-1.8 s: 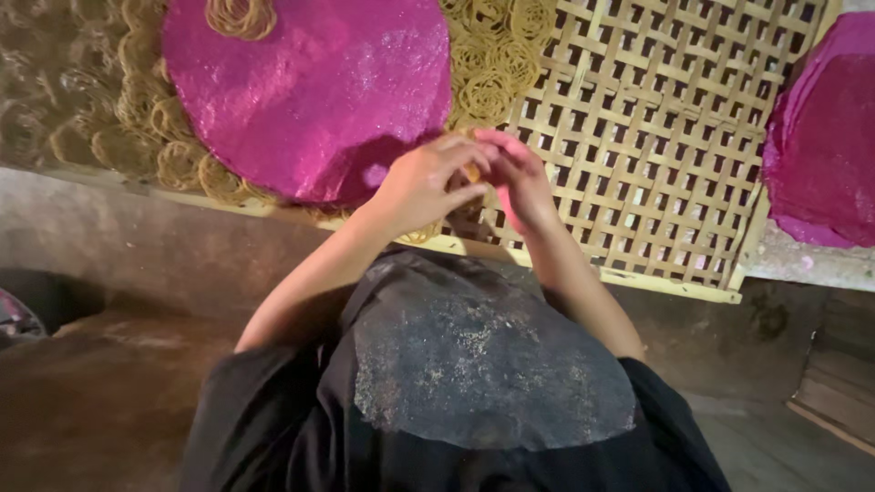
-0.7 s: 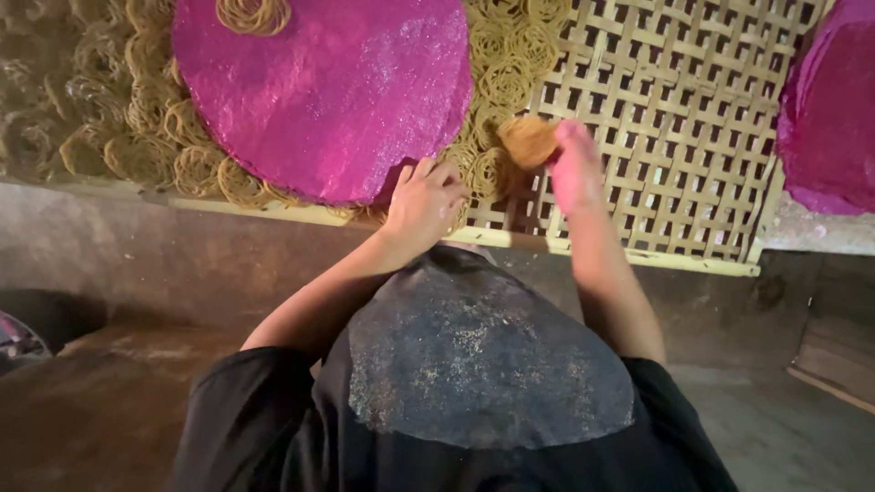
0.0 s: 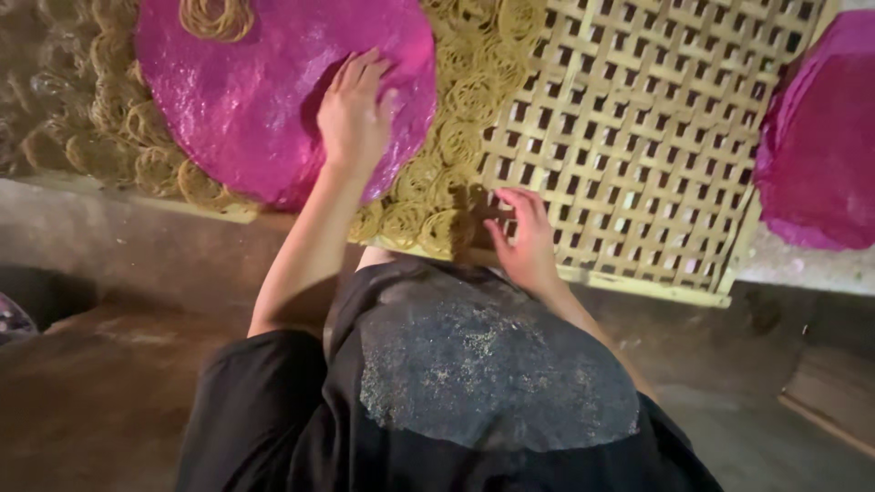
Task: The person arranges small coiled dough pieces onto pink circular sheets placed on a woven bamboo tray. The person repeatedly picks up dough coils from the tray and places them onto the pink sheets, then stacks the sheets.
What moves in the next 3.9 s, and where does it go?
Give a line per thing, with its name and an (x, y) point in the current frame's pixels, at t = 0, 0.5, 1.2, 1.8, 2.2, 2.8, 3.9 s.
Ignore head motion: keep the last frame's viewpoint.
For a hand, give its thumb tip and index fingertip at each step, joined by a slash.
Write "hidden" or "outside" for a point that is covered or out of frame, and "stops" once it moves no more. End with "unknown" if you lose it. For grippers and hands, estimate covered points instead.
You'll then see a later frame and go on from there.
pink circular sheet: (284, 75) (447, 99) (458, 131) (466, 99) (459, 103) (475, 92) outside
dough coil: hidden (457, 42) (472, 47) outside outside outside outside
dough coil: (216, 15) (216, 15) (216, 15) (216, 15) (216, 15) outside outside
left hand: (392, 84)/(383, 56) (520, 139)/(526, 125) (479, 165)/(489, 144) (379, 68)/(368, 37) (375, 59)/(366, 47) (408, 25)/(402, 25) (452, 7)/(454, 14)
right hand: (494, 222)/(502, 194) (653, 82)/(665, 65) (480, 78)/(486, 68) outside outside outside outside

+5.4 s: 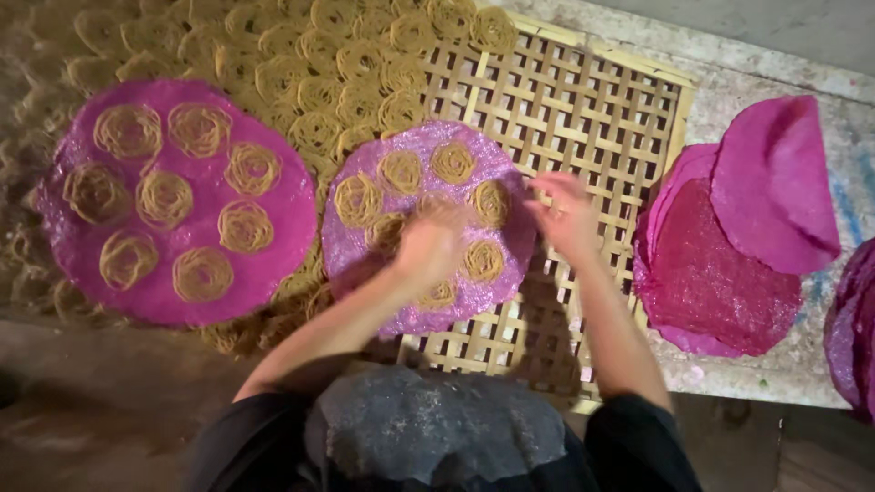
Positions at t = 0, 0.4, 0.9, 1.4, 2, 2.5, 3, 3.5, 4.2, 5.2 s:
dough coil: (453, 163) (444, 163) (524, 38) outside stops
dough coil: (399, 171) (394, 171) (369, 146) (412, 74) (545, 45) (564, 22) stops
dough coil: (489, 204) (489, 204) (489, 204) (489, 204) (468, 198) (493, 192) (598, 87) (581, 49) (599, 38) (599, 38)
dough coil: (437, 208) (437, 208) (437, 208) (437, 208) (437, 208) (437, 208) (431, 211) (428, 215) (533, 189) (616, 71)
left hand: (462, 237)/(470, 220) (389, 204)/(391, 183) (354, 156)/(354, 152) (393, 87)/(400, 83) (458, 198)/(457, 177) (497, 201)/(491, 190) (430, 222)/(440, 201) (416, 217)/(417, 205) (458, 201)/(465, 175) (375, 196)/(366, 171)
right hand: (539, 202)/(541, 184) (457, 178)/(459, 175) (535, 46)/(542, 45) (484, 59)/(483, 54) (557, 51)/(562, 41) (506, 198)/(509, 191) (593, 96)/(600, 78) (586, 58)/(599, 38) (541, 195)/(539, 174) (627, 63)/(643, 30)

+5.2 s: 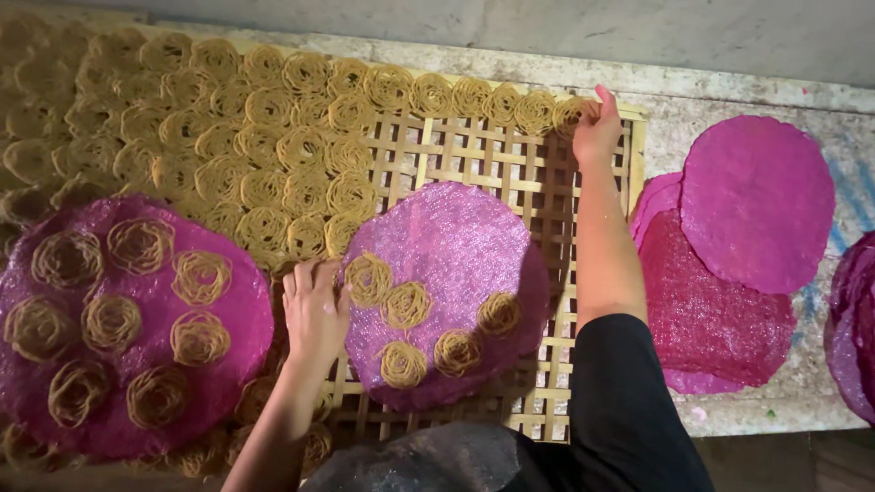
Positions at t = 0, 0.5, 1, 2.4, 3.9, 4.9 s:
pale pink circular sheet: (444, 295) (442, 289) (452, 290) (452, 273) stops
dough coil: (366, 279) (366, 279) (402, 274) (620, 120) (596, 138) (596, 138)
dough coil: (405, 305) (405, 305) hidden (451, 258) (395, 148) (380, 150)
dough coil: (498, 313) (498, 313) (498, 313) (498, 313) (498, 313) (539, 262)
dough coil: (402, 364) (402, 364) (402, 364) (402, 364) (402, 364) (383, 371)
left hand: (347, 290)/(334, 267) (343, 284)/(339, 275) (377, 285)/(375, 281) (449, 267)/(442, 256) (357, 356)/(353, 343) (371, 384)/(370, 368)
right hand: (583, 109)/(593, 77) (414, 255)/(410, 244) (390, 285)/(396, 277) (626, 118)/(632, 103) (407, 157)/(410, 129) (562, 251)/(560, 247)

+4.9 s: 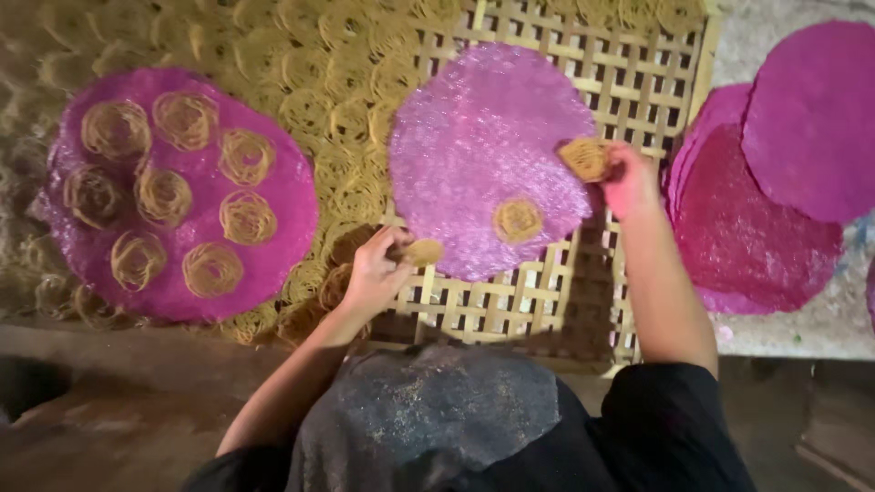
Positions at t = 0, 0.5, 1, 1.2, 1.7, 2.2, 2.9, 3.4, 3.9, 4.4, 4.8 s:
pale pink circular sheet: (492, 161) (492, 161) (492, 161) (492, 161) (492, 161) (492, 161) (492, 161) (492, 161) (505, 165) outside (797, 81)
dough coil: (585, 159) (476, 15) (473, 13) (473, 13) (473, 13) (473, 13) (473, 13) (473, 13) hidden hidden hidden
dough coil: (420, 251) (406, 241) (447, 162) (521, 109) (508, 30) hidden hidden (559, 25) hidden hidden hidden
dough coil: (518, 220) (518, 220) (518, 220) (518, 220) (518, 220) (519, 214) (570, 141) (574, 24) hidden hidden hidden
left hand: (408, 260)/(409, 244) (399, 253)/(396, 242) (450, 179)/(441, 160) (477, 189)/(481, 167) (462, 269)/(473, 240) (471, 257)/(475, 244) (461, 257)/(463, 248) (471, 261)/(470, 251) (486, 265)/(491, 250) (470, 274)/(469, 249) (549, 235)/(549, 207)
right hand: (610, 150)/(609, 145) (492, 4)/outside (472, 149)/(458, 148) (535, 95)/(524, 85) (513, 25)/(522, 1) (507, 242)/(519, 219) (579, 125)/(586, 109) (557, 42)/(580, 8) (581, 162)/(591, 152) outside (765, 142)/(784, 144)

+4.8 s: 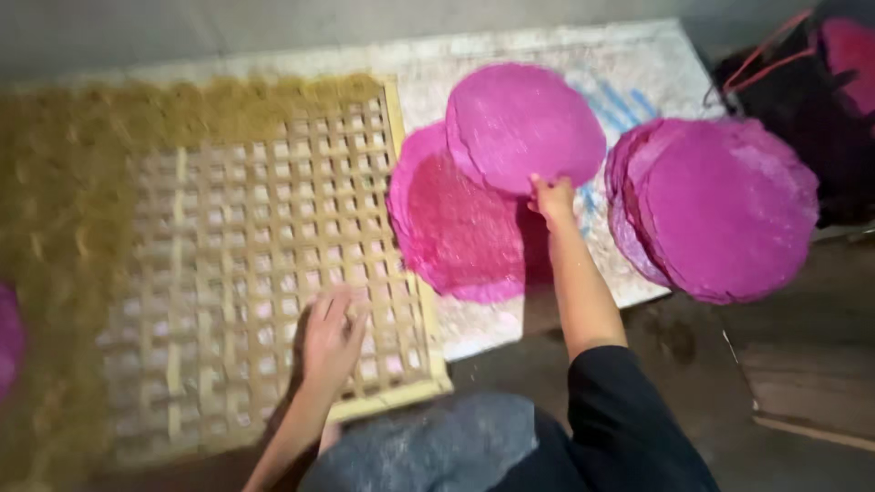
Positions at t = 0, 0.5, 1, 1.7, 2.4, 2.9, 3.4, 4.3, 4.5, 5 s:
pink circular sheet: (520, 134) (487, 142) (417, 226) hidden hidden hidden hidden hidden hidden hidden
pale pink circular sheet: (528, 127) (491, 136) (416, 218) (701, 194) hidden hidden hidden hidden hidden hidden
pink circular sheet: (7, 339) (7, 339) (7, 339) (7, 339) (7, 339) (35, 340) (282, 273) (271, 327) stops
stack of pink and red sheets: (462, 221) (434, 222) (438, 232) (655, 188) hidden hidden hidden hidden hidden hidden
dough coil: outside outside outside outside outside outside outside (293, 255) (290, 252) (321, 153)
dough coil: outside outside outside outside outside outside outside (235, 273) (231, 268) (244, 264)
left hand: (359, 320)/(348, 295) (377, 236)/(353, 226) (365, 227)/(347, 211) (287, 253)/(253, 227) (88, 371)/(45, 366) outside (291, 377)/(295, 353) (236, 280)/(221, 268) (231, 271)/(220, 262) (248, 265)/(251, 255)
right hand: (535, 175)/(553, 172) (481, 187)/(473, 173) (395, 286)/(394, 261) (740, 190)/(759, 176) (562, 266)/(592, 258) (375, 286)/(380, 274) (399, 280)/(401, 270) (296, 269)/(296, 259) (303, 261)/(301, 253) (336, 144)/(340, 128)

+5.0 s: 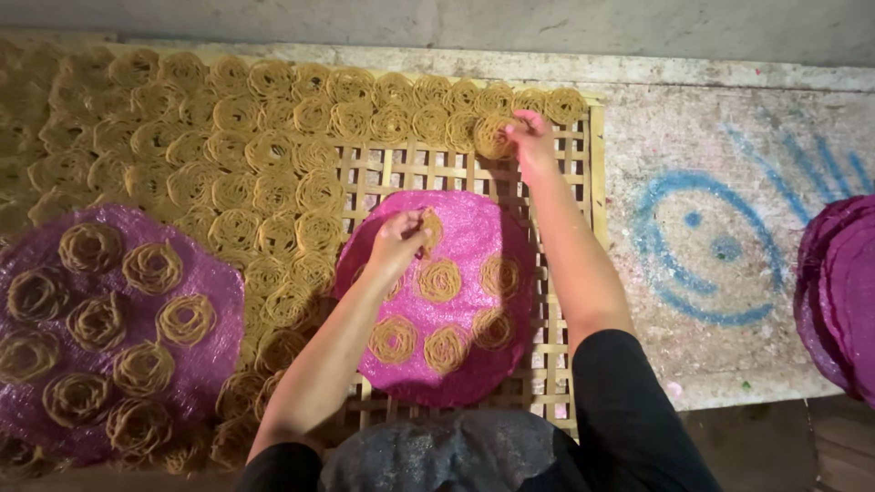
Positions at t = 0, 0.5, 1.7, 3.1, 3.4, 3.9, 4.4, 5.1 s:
pink circular sheet: (435, 297) (435, 297) (435, 297) (427, 303) (427, 304) (449, 255) (255, 323) (275, 316)
dough coil: (429, 232) (472, 211) (519, 135) (519, 135) hidden hidden hidden hidden
dough coil: (439, 280) (439, 280) (550, 191) (556, 153) stops
dough coil: (383, 283) (383, 283) (389, 276) (584, 125) (575, 140) (576, 167) stops
dough coil: (392, 339) (392, 339) (392, 339) (392, 339) (392, 339) (450, 306) (435, 171) (399, 155)
dough coil: (500, 276) (500, 276) (500, 276) (500, 276) (500, 276) (500, 276) (500, 276) (322, 305)
left hand: (427, 234)/(426, 225) (452, 216)/(448, 197) (399, 278)/(393, 257) (354, 321)/(349, 313) (364, 341)/(360, 326) (412, 310)/(414, 284) (156, 382)/(146, 365) (341, 343)/(328, 319)
right hand: (509, 129)/(517, 113) (483, 197)/(474, 198) (552, 192)/(554, 172) (591, 130)/(590, 127) (585, 143)/(585, 141) (431, 319)/(440, 300) (459, 160)/(448, 144) (360, 269)/(357, 255)

